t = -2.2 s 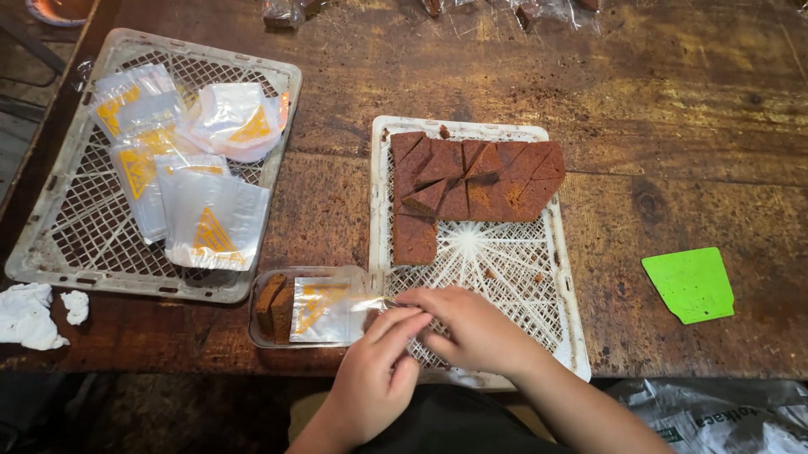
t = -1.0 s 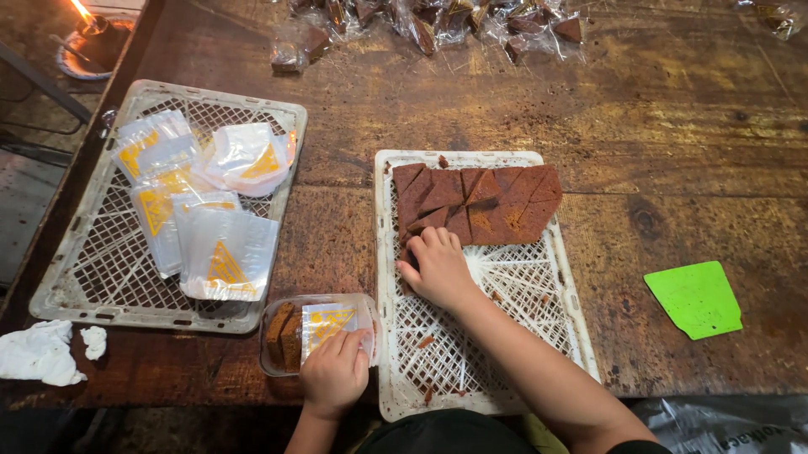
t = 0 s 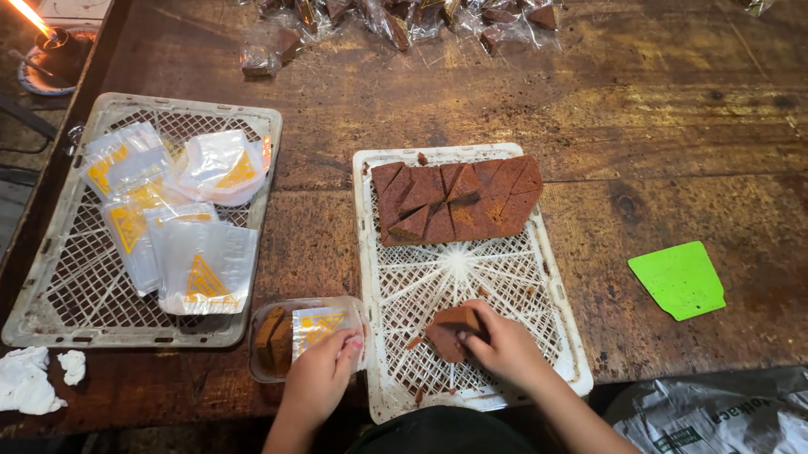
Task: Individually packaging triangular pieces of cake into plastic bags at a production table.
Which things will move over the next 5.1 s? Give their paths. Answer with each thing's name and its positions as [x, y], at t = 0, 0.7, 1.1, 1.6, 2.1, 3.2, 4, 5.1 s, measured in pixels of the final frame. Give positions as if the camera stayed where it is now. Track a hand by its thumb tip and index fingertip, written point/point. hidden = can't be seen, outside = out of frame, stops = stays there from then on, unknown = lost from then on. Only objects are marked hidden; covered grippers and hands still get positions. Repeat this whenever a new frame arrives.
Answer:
triangular brown cake piece: [457, 320] [427, 336] [430, 341] hidden hidden hidden hidden hidden
triangular brown cake piece: [444, 343] hidden hidden [454, 348] [417, 342] hidden hidden hidden
triangular brown cake piece: hidden hidden hidden hidden hidden hidden [434, 258] [420, 282]
clear plastic bag with yellow print: [322, 330] [348, 333] [433, 344] hidden hidden hidden hidden hidden
left hand: [355, 347]/[356, 339] [381, 364]/[393, 319] [430, 397]/[457, 361] [361, 359]/[356, 352] [402, 360]/[420, 318] [344, 369]/[349, 335] [352, 347]/[355, 335] [348, 351]/[360, 309]
right hand: [469, 338]/[457, 315] [449, 347]/[436, 334] [447, 347]/[430, 320] [459, 368]/[447, 311] [430, 351]/[417, 333] [481, 179]/[485, 160] [485, 301]/[488, 269] [422, 295]/[419, 271]

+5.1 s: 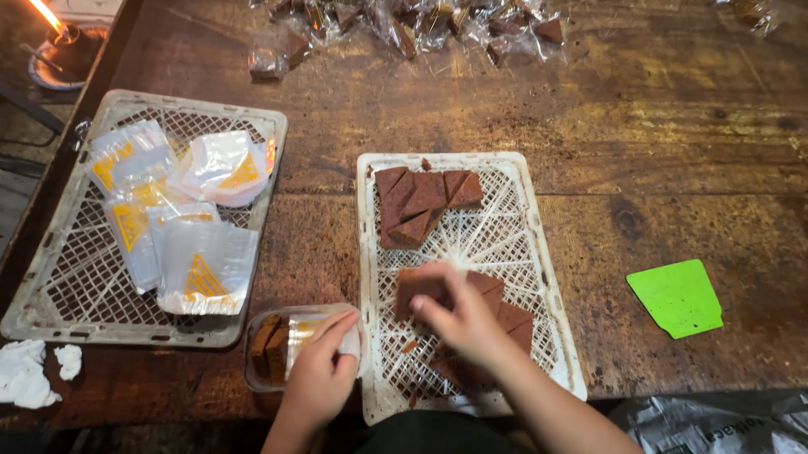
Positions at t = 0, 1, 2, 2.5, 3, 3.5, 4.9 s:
triangular brown cake piece: hidden [484, 307] [486, 317] [380, 353] hidden hidden hidden
triangular brown cake piece: [452, 366] [452, 366] [452, 366] [452, 366] [452, 366] [452, 366] [429, 354]
left hand: [343, 356]/[356, 314] [344, 358]/[352, 347] [339, 365]/[349, 353] [363, 368]/[379, 319] [355, 366]/[350, 369] [352, 351]/[359, 332] [373, 350]/[372, 341]
right hand: [419, 303]/[416, 280] [499, 289]/[499, 285] [495, 315]/[481, 294] [403, 368]/[381, 353] [479, 295]/[475, 270] [484, 339]/[474, 319] [430, 374]/[435, 345]

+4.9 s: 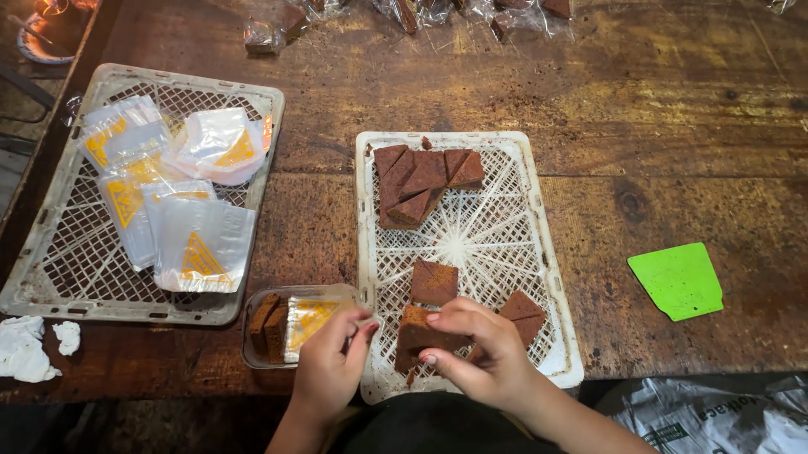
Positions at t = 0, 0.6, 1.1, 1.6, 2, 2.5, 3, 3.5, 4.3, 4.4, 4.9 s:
triangular brown cake piece: [427, 333] [394, 332] hidden hidden hidden hidden hidden hidden hidden hidden hidden
triangular brown cake piece: [520, 308] [520, 308] [520, 308] [521, 301] [472, 313] [398, 349] hidden hidden hidden hidden hidden
triangular brown cake piece: [529, 329] [529, 329] [529, 329] [529, 329] [529, 329] [529, 329] [529, 329] [520, 317] [392, 341] [381, 329] hidden
clear plastic bag with yellow print: hidden hidden hidden hidden hidden hidden [313, 323] [316, 323] [362, 322] [378, 323] hidden
left hand: [371, 331]/[370, 322] [380, 349]/[397, 301] [357, 343]/[353, 337] [328, 335]/[334, 334] [338, 343]/[347, 341] [382, 362]/[403, 320] [354, 345]/[347, 334] [367, 351]/[377, 333] [376, 355]/[393, 310] [395, 380]/[426, 338] [344, 343]/[345, 344]
right hand: [428, 352]/[433, 323] [417, 347]/[399, 324] [517, 284]/[525, 244] [523, 319]/[529, 296] [477, 324]/[479, 303] [421, 367]/[395, 353] [522, 316]/[543, 266] [504, 328]/[510, 296] [412, 359]/[411, 356] [412, 348]/[407, 334] [496, 332]/[499, 328]

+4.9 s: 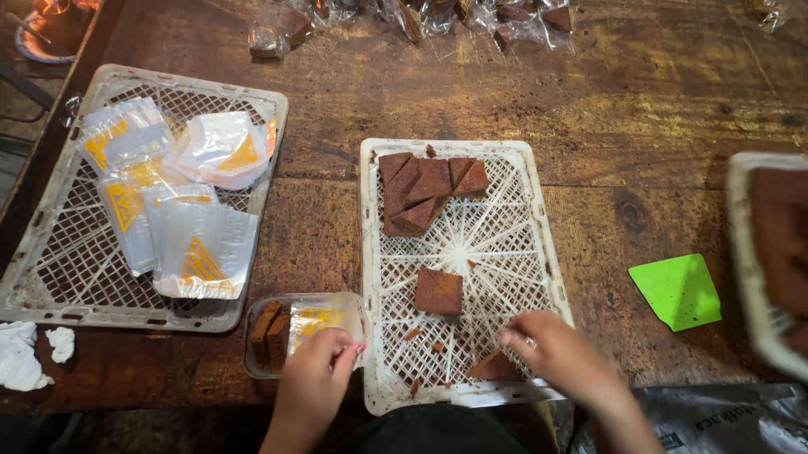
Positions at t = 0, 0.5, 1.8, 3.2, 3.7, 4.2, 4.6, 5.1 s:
triangular brown cake piece: [496, 367] [435, 325] hidden hidden hidden hidden hidden hidden
triangular brown cake piece: [431, 299] [431, 299] [431, 299] [461, 307] [410, 334] [361, 161] [312, 45] [312, 45]
triangular brown cake piece: [414, 216] [414, 216] [414, 216] [414, 216] [414, 216] [414, 216] [429, 215] [420, 306]
clear plastic bag with yellow print: hidden hidden hidden [318, 328] [325, 333] [350, 154] [317, 49] [317, 49]
left hand: [350, 350]/[351, 351] [354, 364]/[375, 323] [364, 360]/[361, 354] [351, 351]/[356, 346] [352, 363]/[372, 321] [360, 353]/[356, 346] [348, 358]/[354, 356] [348, 369]/[368, 331]
right hand: [504, 341]/[507, 337] [453, 345]/[445, 326] [452, 308]/[458, 285] [455, 325]/[462, 292] [429, 343]/[410, 329] [436, 239]/[423, 197] [428, 254]/[422, 233] [412, 302]/[418, 291]

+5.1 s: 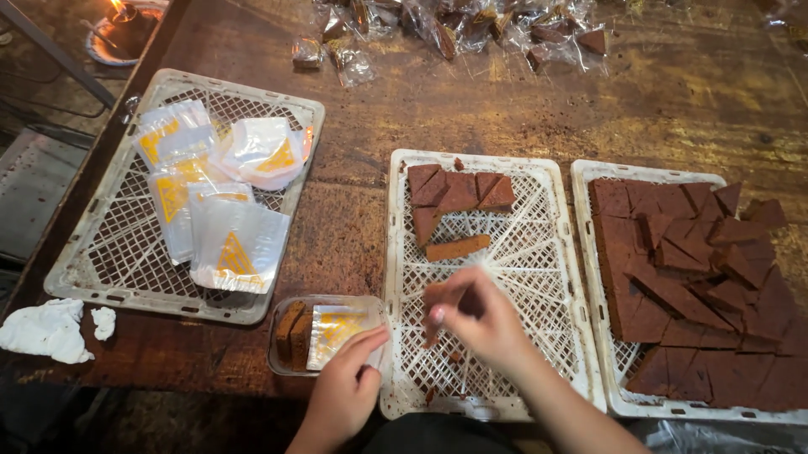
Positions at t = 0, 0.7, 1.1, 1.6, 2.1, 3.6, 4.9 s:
triangular brown cake piece: [442, 313] [437, 62] hidden hidden hidden hidden hidden
triangular brown cake piece: [457, 247] [457, 262] [463, 265] [463, 332] hidden hidden hidden
triangular brown cake piece: hidden [488, 248] [488, 248] [488, 248] [486, 231] hidden hidden
triangular brown cake piece: [499, 194] [499, 194] [499, 194] [499, 194] [499, 194] [497, 192] [422, 337]
triangular brown cake piece: [486, 183] [486, 183] [486, 183] [486, 183] [486, 183] [485, 183] [496, 264]
clear plastic bag with yellow print: hidden [343, 328] [346, 331] [453, 344] hidden hidden hidden
left hand: [367, 371]/[388, 335] [376, 360]/[377, 357] [366, 358]/[373, 348] [415, 367]/[438, 347] [369, 357]/[375, 351] [373, 355]/[374, 346] [411, 357]/[435, 317]
right hand: [434, 308]/[441, 298] [438, 296]/[430, 264] [472, 269]/[462, 260] [462, 326]/[428, 299] [487, 250]/[492, 221] [486, 190]/[500, 179] [428, 352]/[421, 333]

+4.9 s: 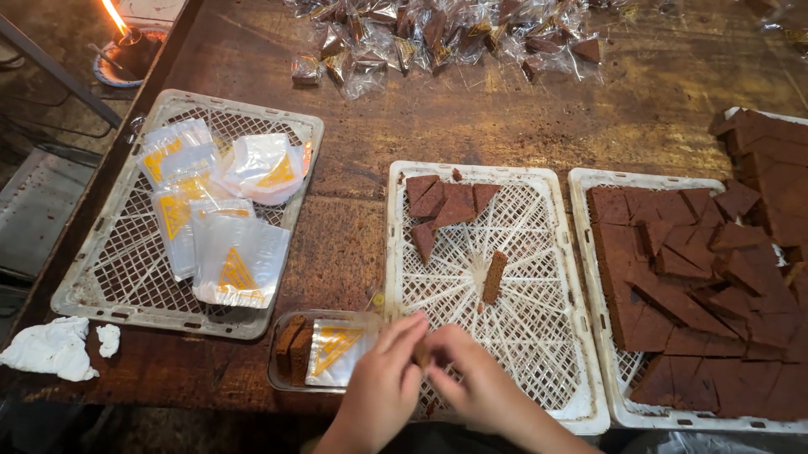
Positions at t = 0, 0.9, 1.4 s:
triangular brown cake piece: [494, 277] [472, 277] [459, 307]
left hand: [410, 372]/[433, 332] [375, 360]/[370, 356] [363, 342]/[357, 333]
right hand: [428, 368]/[419, 349] [492, 291]/[487, 266] [484, 323]/[480, 291]

